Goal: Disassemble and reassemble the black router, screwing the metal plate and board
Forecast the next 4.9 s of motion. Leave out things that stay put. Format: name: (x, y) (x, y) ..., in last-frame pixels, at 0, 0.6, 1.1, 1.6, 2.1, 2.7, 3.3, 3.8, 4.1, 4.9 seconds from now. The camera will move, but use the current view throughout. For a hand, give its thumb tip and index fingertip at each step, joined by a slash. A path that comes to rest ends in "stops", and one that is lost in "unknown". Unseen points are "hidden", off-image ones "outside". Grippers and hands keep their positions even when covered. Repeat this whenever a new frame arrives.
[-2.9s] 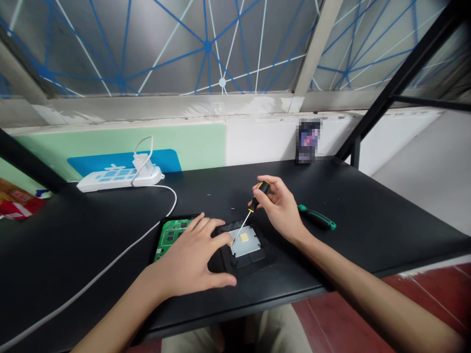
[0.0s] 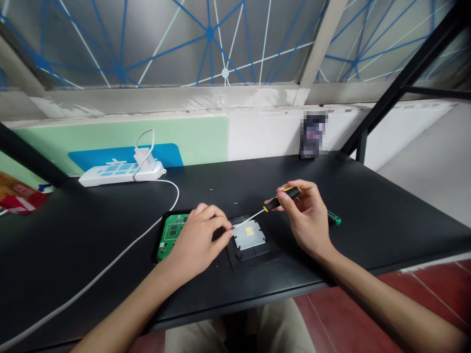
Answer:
yellow and black screwdriver: (271, 205) (272, 204) (265, 197) (254, 196) (252, 198) (251, 201) (242, 204) (241, 206) (236, 209) (240, 202)
left hand: (231, 229)/(231, 234) (232, 230)/(233, 236) (231, 231)/(230, 232) (231, 243)/(234, 245) (227, 242)/(236, 243) (227, 242)/(236, 244) (227, 242)/(230, 235) (246, 276)/(241, 221) stops
right hand: (279, 192)/(289, 186) (280, 192)/(291, 186) (272, 186)/(281, 170) (254, 186)/(263, 162) (252, 189)/(259, 165) (257, 194)/(257, 169) (232, 213)/(231, 192) (229, 212)/(226, 195) (240, 208)/(223, 190) (229, 207)/(229, 185)

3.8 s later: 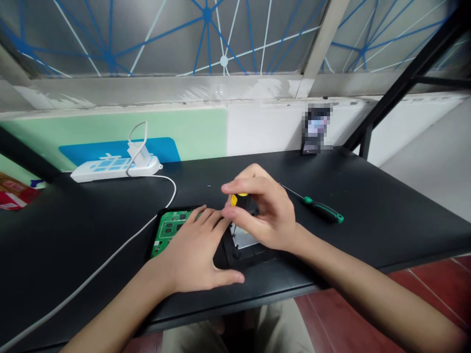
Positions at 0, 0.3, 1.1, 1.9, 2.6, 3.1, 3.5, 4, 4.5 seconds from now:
right hand: (226, 211)/(222, 193) (236, 206)/(218, 187) (225, 205)/(225, 181) (245, 202)/(228, 182) (234, 204)/(226, 184) (235, 203)/(227, 187) (245, 200)/(229, 178) stops

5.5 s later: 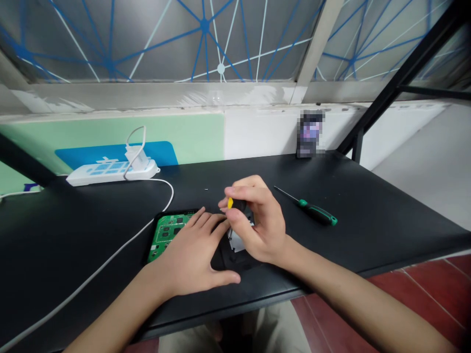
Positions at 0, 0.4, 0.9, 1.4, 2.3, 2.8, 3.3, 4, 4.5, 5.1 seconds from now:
yellow and black screwdriver: (234, 207) (233, 206) (232, 206) (236, 211) (234, 207) (233, 208) (235, 207) (235, 206) (247, 206) (273, 198)
right hand: (231, 212)/(226, 194) (228, 207)/(224, 193) (233, 208)/(226, 192) (243, 207)/(224, 191) (228, 207)/(218, 195) (226, 209)/(216, 196) (223, 209)/(216, 196) (221, 205)/(217, 194) (230, 209)/(224, 187) (259, 181)/(259, 175)

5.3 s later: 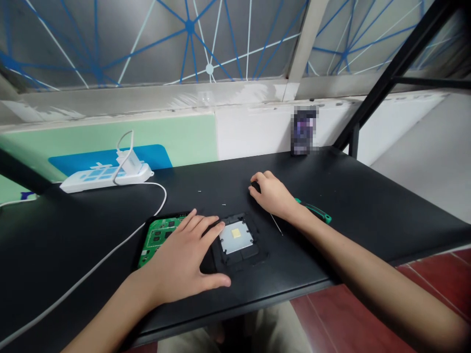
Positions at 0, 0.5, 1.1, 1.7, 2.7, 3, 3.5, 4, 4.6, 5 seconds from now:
yellow and black screwdriver: (263, 201) (264, 199) (262, 191) (260, 191) (257, 196) stops
black router cover with metal plate: (237, 241) (248, 240) (271, 238) (259, 257) stops
green circuit board: (159, 237) (159, 237) (159, 237) (166, 250) (215, 243) (215, 242) (215, 243) (215, 242) (211, 240) (211, 234)
black router shell: (158, 240) (158, 240) (158, 240) (165, 255) (214, 248) (212, 248) (211, 249) (210, 249) (205, 256) (203, 258)
left hand: (230, 283)/(225, 226) (241, 275)/(235, 223) (267, 275)/(252, 214) (161, 278)/(164, 220) (206, 279)/(204, 215) (206, 277)/(203, 214) (204, 274)/(204, 217) (204, 277)/(203, 217) (202, 276)/(199, 217) (207, 282)/(193, 204)
right hand: (251, 186)/(251, 181) (250, 186)/(250, 181) (254, 187)/(254, 182) (251, 187)/(253, 182) (235, 204)/(238, 196) (238, 261)/(235, 226) (247, 267)/(234, 233) (249, 265)/(237, 232) (240, 249)/(226, 221) (239, 239)/(221, 201)

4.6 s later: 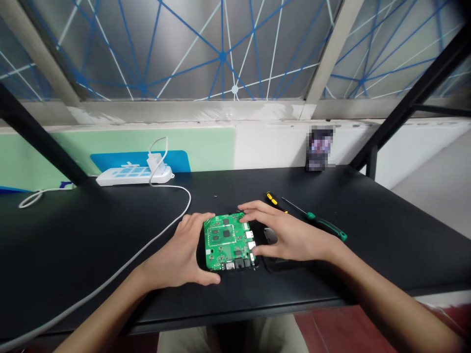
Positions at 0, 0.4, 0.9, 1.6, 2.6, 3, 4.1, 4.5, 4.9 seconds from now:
green circuit board: (229, 241) (230, 236) (231, 220) (228, 198) (230, 202) (229, 202) (227, 205) (229, 217) (229, 208)
left hand: (216, 276)/(217, 219) (220, 283)/(212, 207) (218, 246)/(215, 195) (218, 221)/(208, 167) (217, 224)/(209, 176) (217, 225)/(211, 176) (228, 231)/(219, 177) (241, 252)/(219, 176) (236, 240)/(213, 175)
right hand: (255, 254)/(242, 226) (255, 244)/(239, 206) (255, 232)/(250, 193) (245, 221)/(246, 167) unknown

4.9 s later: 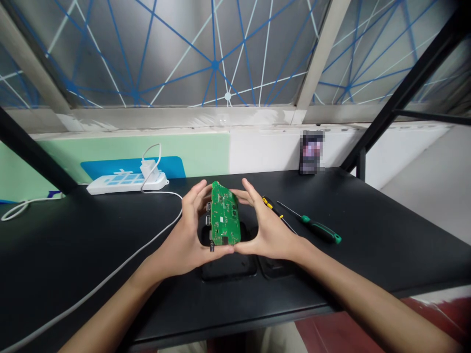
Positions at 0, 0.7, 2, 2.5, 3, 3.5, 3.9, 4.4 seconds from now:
green circuit board: (224, 216) (228, 211) (226, 215) (224, 222) (224, 220) (229, 230) (230, 229) (225, 216)
left hand: (232, 247)/(207, 182) (218, 234)/(215, 187) (218, 240)/(211, 186) (225, 242)/(227, 194) (232, 251)/(211, 185) (240, 277)/(209, 187) (240, 275)/(212, 190) (222, 244)/(198, 178)
right hand: (231, 248)/(244, 178) (240, 233)/(242, 180) (240, 240)/(243, 182) (231, 250)/(233, 194) (234, 267)/(247, 179) (232, 277)/(237, 183) (231, 277)/(238, 183) (240, 246)/(247, 177)

